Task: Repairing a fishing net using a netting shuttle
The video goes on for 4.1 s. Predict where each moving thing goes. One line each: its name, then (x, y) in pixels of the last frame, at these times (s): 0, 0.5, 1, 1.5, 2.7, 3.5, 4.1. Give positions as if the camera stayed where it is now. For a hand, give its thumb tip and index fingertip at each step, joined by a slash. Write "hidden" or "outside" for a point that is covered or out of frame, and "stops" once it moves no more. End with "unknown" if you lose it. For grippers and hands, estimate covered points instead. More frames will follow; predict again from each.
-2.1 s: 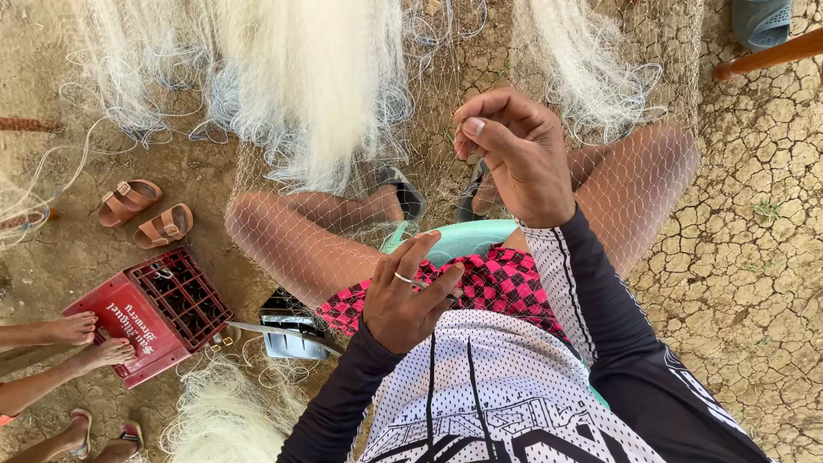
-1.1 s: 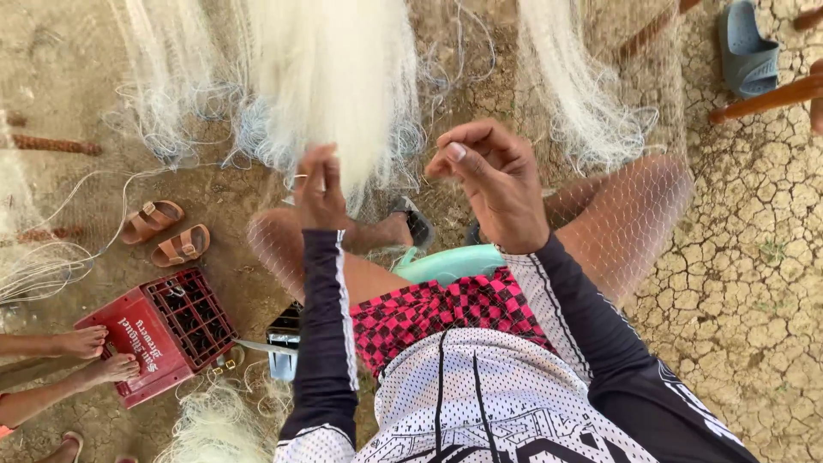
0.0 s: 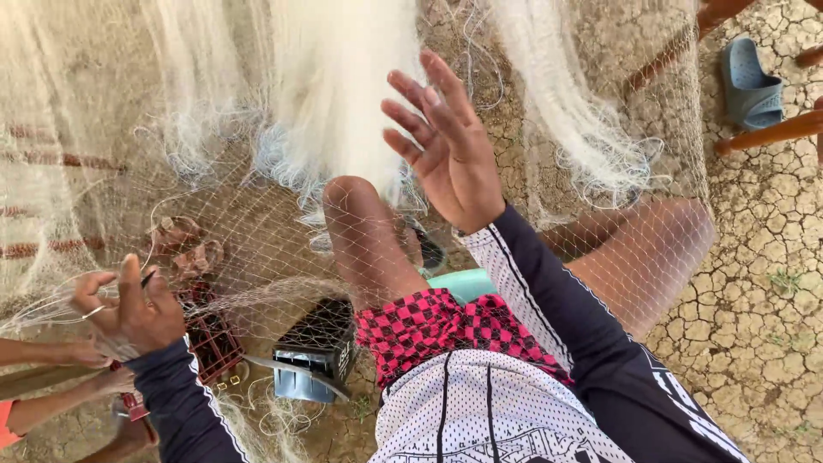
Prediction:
white fishing net: (373, 180) (395, 178) (409, 171) (387, 177) (412, 177) (384, 194) (375, 200)
thin dark netting shuttle: (145, 279) (149, 277) (164, 264) (181, 264) (306, 215) (316, 259) (301, 263)
left hand: (139, 272)/(135, 260) (144, 267)/(137, 256) (164, 250)/(155, 243) (184, 252)/(170, 241) (323, 203)/(350, 169) (308, 262)/(341, 228) (291, 270)/(323, 237)
right hand: (427, 101)/(425, 56) (446, 135)/(434, 122) (469, 137)/(447, 124) (417, 144)/(412, 105) (463, 181)/(460, 152) (428, 170)/(419, 166) (410, 168)/(398, 146)

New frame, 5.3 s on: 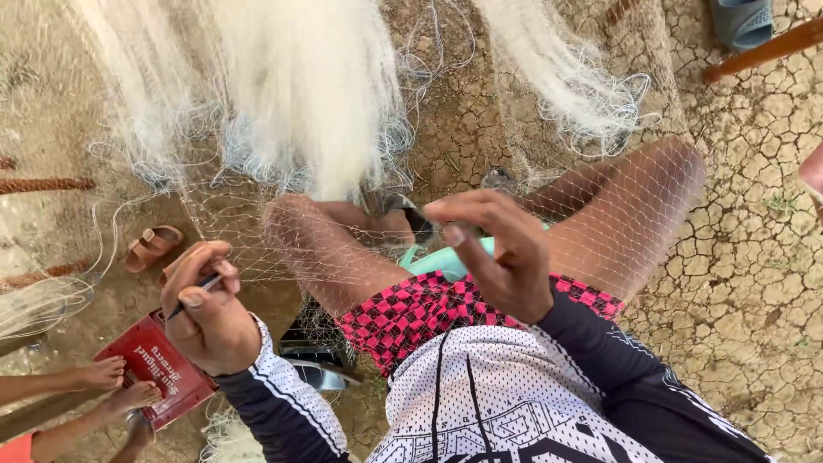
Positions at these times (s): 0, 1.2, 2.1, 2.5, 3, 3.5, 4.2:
white fishing net: (399, 186) (378, 170) (371, 177) (370, 178) (369, 180) (371, 180) (391, 176)
thin dark netting shuttle: (197, 292) (228, 276) stops
left hand: (186, 293)/(206, 252) (225, 275)/(241, 242) (224, 275)/(237, 241) (229, 275)/(242, 241) (236, 276)/(249, 240) (236, 275)/(250, 241) (229, 278)/(244, 243)
right hand: (451, 228)/(431, 210) (427, 119)/(422, 91) (447, 118)/(437, 114) (424, 121)/(421, 116) (419, 110)/(419, 109) (436, 120)/(426, 118) (462, 91)/(482, 69)

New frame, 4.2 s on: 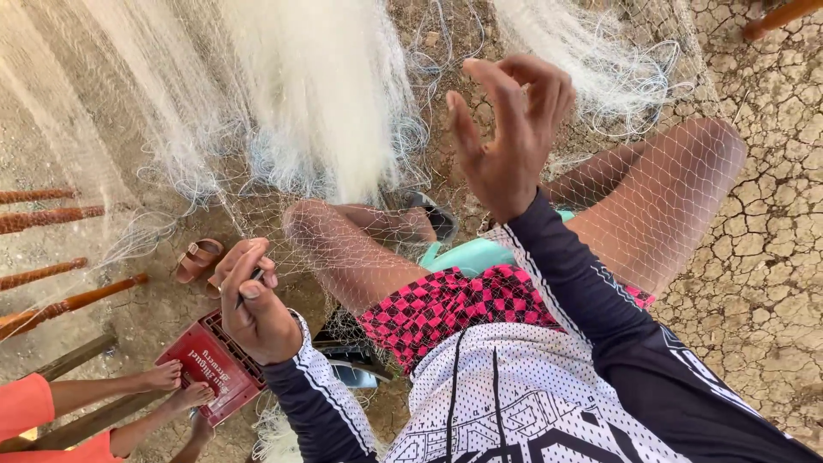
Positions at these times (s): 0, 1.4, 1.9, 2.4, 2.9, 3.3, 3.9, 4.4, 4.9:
white fishing net: (392, 180) (371, 188) (370, 183) (364, 181) (369, 181) (383, 161) (439, 162) (436, 175) (397, 233)
thin dark netting shuttle: (251, 283) (258, 285) (263, 282) (270, 279) (273, 277) (242, 278) (388, 252) (438, 271) hidden
left hand: (248, 287)/(262, 253) (255, 285)/(270, 250) (260, 290)/(273, 254) (268, 286)/(281, 253) (272, 285)/(283, 250) (224, 298)/(213, 246) (360, 254)/(397, 209) (448, 269)/(453, 252) (301, 316)/(302, 317)
right hand: (456, 89)/(475, 65) (406, 133)/(400, 135) (385, 138)/(403, 81) (379, 139)/(393, 86) (384, 149)/(389, 98) (408, 134)/(414, 93) (421, 264)/(409, 260) (456, 263)/(447, 264) (624, 181)/(615, 177)

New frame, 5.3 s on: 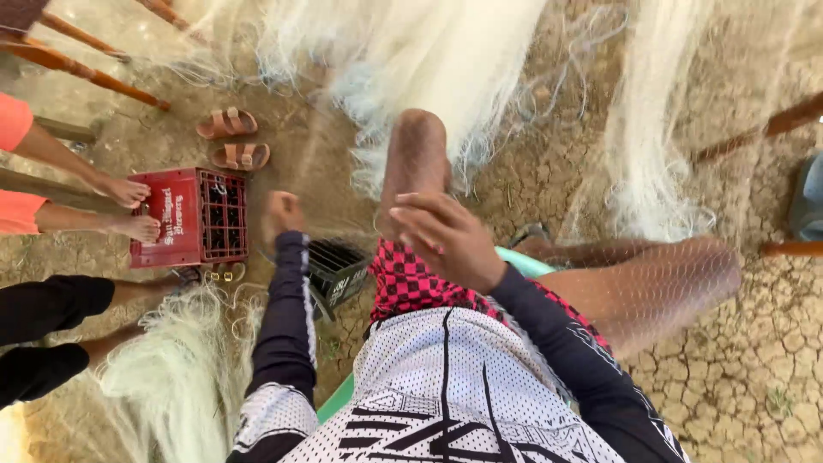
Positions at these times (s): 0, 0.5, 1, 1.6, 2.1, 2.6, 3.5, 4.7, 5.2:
white fishing net: (450, 141) (440, 129) (431, 116) (416, 135) (450, 179) (391, 174) (526, 175) (558, 168) (568, 156)
thin dark netting shuttle: hidden hidden hidden hidden hidden hidden (458, 222) (466, 149) (539, 185)
left hand: (291, 186)/(291, 192) (384, 230)/(384, 230) (358, 250)/(361, 244) (386, 318)/(392, 303) (411, 304)/(415, 285) (353, 337)/(353, 328) (494, 229)/(497, 229) (456, 127)/(489, 111) (543, 188)/(565, 171)
right hand: (401, 232)/(392, 214) (389, 228)/(395, 218) (369, 212)/(373, 222) (346, 233)/(349, 224) (363, 286)/(354, 281) (337, 306)/(346, 300) (540, 269)/(530, 268) (592, 221)/(586, 220) (579, 202)/(575, 213)

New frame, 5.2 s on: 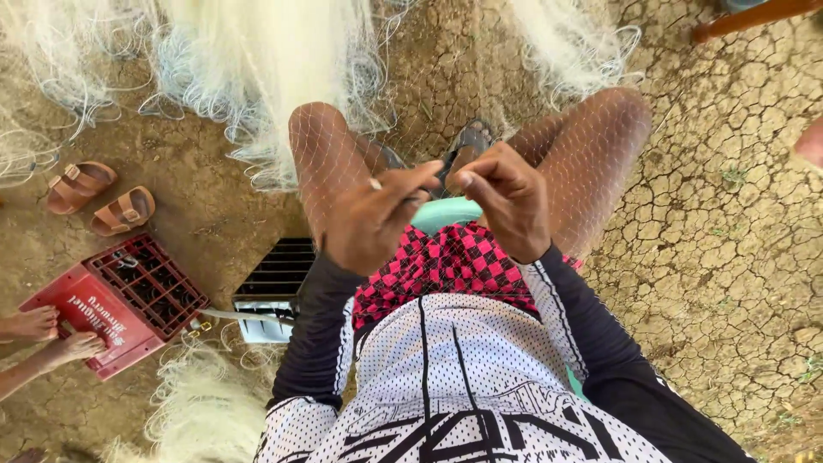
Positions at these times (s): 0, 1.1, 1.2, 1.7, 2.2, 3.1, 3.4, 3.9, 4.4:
white fishing net: (424, 135) (470, 114) (467, 117) (443, 142) (451, 148) (449, 135) (448, 133) (428, 141) (414, 143)
thin dark netting shuttle: (414, 195) (424, 108) (416, 124) (388, 173) (391, 173) (418, 194) (413, 204) (395, 232) (401, 238)
left hand: (420, 195)/(432, 166) (450, 92)/(457, 87) (445, 111)/(453, 105) (434, 153)/(442, 145) (438, 156)/(444, 147) (471, 184)/(478, 171) (460, 195)/(467, 183) (450, 213)/(453, 200) (447, 212)/(455, 205)
right hand: (461, 173)/(463, 182) (422, 189)/(427, 150) (428, 196)/(429, 158) (437, 243)/(432, 210) (455, 254)/(449, 225) (543, 201)/(532, 194) (553, 190)/(546, 183) (535, 193)/(571, 157) (470, 175)/(450, 161)

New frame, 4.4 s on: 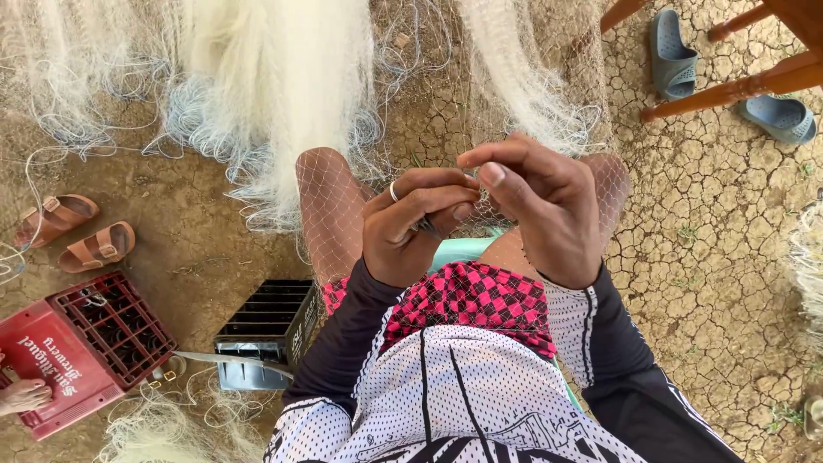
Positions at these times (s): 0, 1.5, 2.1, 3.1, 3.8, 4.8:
white fishing net: (437, 141) (467, 99) (456, 101) (494, 131) (477, 84) (444, 147)
thin dark netting shuttle: (426, 225) (444, 156) (443, 148) (497, 58) (507, 180) hidden
left hand: (466, 202)/(474, 194) (487, 153)/(484, 164) (481, 146)/(479, 158) (498, 50)/(503, 86) (529, 162)/(551, 164) (509, 329)/(526, 308)
right hand: (485, 169)/(467, 158) (502, 150)/(489, 139) (501, 141)/(486, 135) (527, 132)/(517, 133) (518, 147)/(509, 141) (495, 167)/(489, 176)

